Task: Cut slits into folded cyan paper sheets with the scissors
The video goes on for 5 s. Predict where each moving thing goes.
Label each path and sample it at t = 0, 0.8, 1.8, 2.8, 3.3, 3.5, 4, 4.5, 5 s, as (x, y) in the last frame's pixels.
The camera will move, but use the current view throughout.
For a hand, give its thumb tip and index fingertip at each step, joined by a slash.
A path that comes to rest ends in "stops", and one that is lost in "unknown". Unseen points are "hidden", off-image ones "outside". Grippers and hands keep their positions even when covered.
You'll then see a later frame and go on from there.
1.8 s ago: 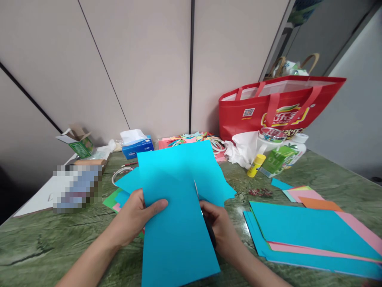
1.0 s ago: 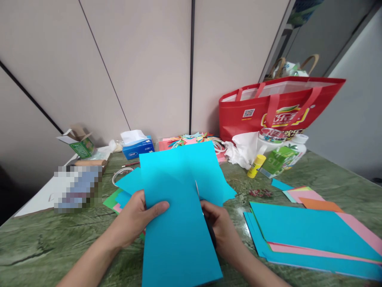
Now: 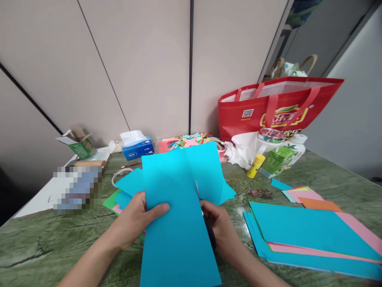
creased cyan paper sheet: (181, 198) (178, 193) (184, 165) (166, 163) (165, 176) (163, 180) (155, 180) (183, 167) (167, 168)
black-handled scissors: (202, 212) (200, 220) (218, 199) (192, 227) (190, 235) (190, 232) (196, 222) (232, 196) (213, 205)
left hand: (169, 206)/(171, 198) (135, 182)/(136, 155) (162, 190)/(164, 182) (166, 181)/(166, 191) (165, 187)/(171, 181) (168, 191)/(168, 181) (158, 193)/(153, 185) (167, 196)/(157, 177) (162, 191)/(157, 178)
right hand: (189, 222)/(186, 209) (186, 232)/(186, 226) (202, 204)/(208, 194) (181, 244)/(178, 224) (180, 252)/(174, 232) (181, 251)/(174, 233) (188, 225)/(186, 219) (216, 196)/(223, 187) (200, 206)/(201, 202)

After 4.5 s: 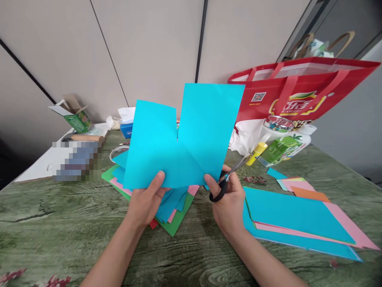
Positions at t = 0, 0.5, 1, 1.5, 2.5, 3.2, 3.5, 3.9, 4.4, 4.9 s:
creased cyan paper sheet: (180, 146) (163, 146) (143, 151) (143, 150) (153, 152) (154, 152) (154, 152) (154, 153) (154, 154) (151, 155)
black-handled scissors: (226, 178) (206, 184) (193, 202) (181, 213) (182, 210) stops
left hand: (161, 173)/(152, 154) (157, 167)/(153, 155) (155, 167)/(150, 156) (156, 171)/(160, 165) (165, 180)/(172, 192) (166, 182)/(173, 198) (166, 183)/(173, 197) (166, 184)/(174, 197) (165, 185)/(173, 196) (165, 184)/(173, 191)
right hand: (210, 177)/(218, 169) (193, 184)/(195, 182) (178, 210)/(175, 198) (169, 233)/(169, 214) (170, 226)/(171, 211) (171, 226)/(171, 212) (169, 225)/(171, 211) (171, 224)/(172, 210) (172, 228)/(173, 212) (170, 230)/(173, 212)

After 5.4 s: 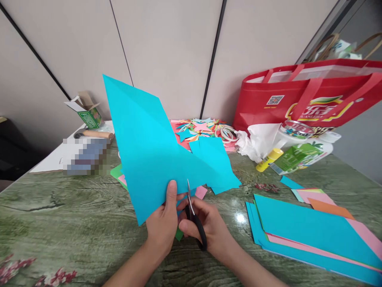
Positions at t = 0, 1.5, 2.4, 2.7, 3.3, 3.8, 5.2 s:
creased cyan paper sheet: (162, 154) (168, 158) (171, 157) (173, 158) (173, 158) (173, 158) hidden
left hand: (175, 185)/(182, 192) (176, 187)/(183, 196) (179, 187)/(182, 192) (180, 189)/(172, 181) (180, 189)/(172, 181) (180, 191)/(178, 188) unknown
right hand: (181, 232)/(182, 217) (184, 226)/(180, 205) (185, 229)/(186, 209) (187, 228)/(189, 210) (185, 229)/(189, 212) (184, 227)/(189, 214) (183, 222)/(185, 211)

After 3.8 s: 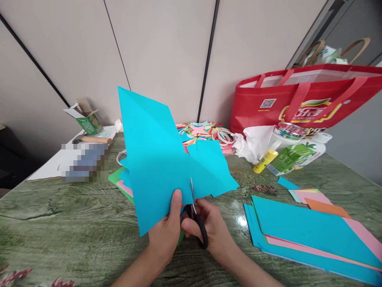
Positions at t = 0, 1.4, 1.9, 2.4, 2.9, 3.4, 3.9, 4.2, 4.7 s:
creased cyan paper sheet: (170, 163) hidden (176, 175) (186, 169) (179, 175) (154, 172) (183, 187) (179, 180) (179, 172)
black-handled scissors: (194, 212) (194, 211) (191, 211) (201, 206) (193, 209) (230, 193) (242, 192) (232, 178) (241, 176)
right hand: (181, 231)/(187, 218) (180, 226)/(183, 215) (182, 220)/(180, 214) (188, 209)/(187, 208) (182, 218)/(179, 208) (233, 193)/(218, 192) (235, 172)/(204, 172) (214, 182)/(218, 171) (224, 171)/(232, 164)

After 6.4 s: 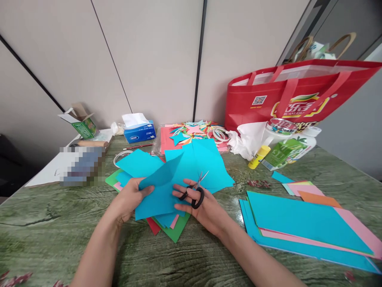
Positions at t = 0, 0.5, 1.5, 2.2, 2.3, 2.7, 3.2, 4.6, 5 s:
creased cyan paper sheet: (168, 182) (165, 164) (163, 157) (168, 159) (171, 160) (171, 159) (168, 162) (164, 166) (164, 167)
black-handled scissors: (195, 191) (188, 207) (191, 206) (190, 203) stops
left hand: (160, 187)/(162, 182) (148, 176)/(147, 163) (148, 173)/(143, 158) (155, 175)/(152, 160) (158, 175)/(154, 160) (157, 177)/(151, 158) (156, 177)/(152, 159) (156, 180)/(153, 162) (156, 181)/(152, 163)
right hand: (189, 188)/(186, 181) (184, 214)/(178, 209) (190, 217)/(176, 193) (183, 214)/(175, 196) (183, 211)/(176, 201) (182, 213)/(179, 200) (180, 211)/(178, 200) (182, 211)/(180, 202) (181, 209)/(181, 204)

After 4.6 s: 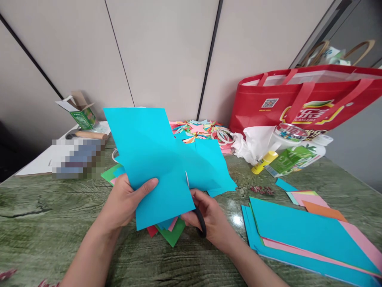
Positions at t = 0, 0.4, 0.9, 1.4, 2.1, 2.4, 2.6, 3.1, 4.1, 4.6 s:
creased cyan paper sheet: (166, 165) (166, 166) (166, 166) (170, 169) (170, 170) (170, 170) (170, 171) (171, 172) stops
left hand: (157, 179)/(154, 159) (157, 180)/(153, 160) (156, 179)/(151, 159) (159, 183)/(156, 163) (158, 183)/(153, 161) (159, 182)/(155, 161) (160, 182)/(155, 161) (161, 184)/(157, 163) (165, 183)/(160, 162) (164, 183)/(158, 160)

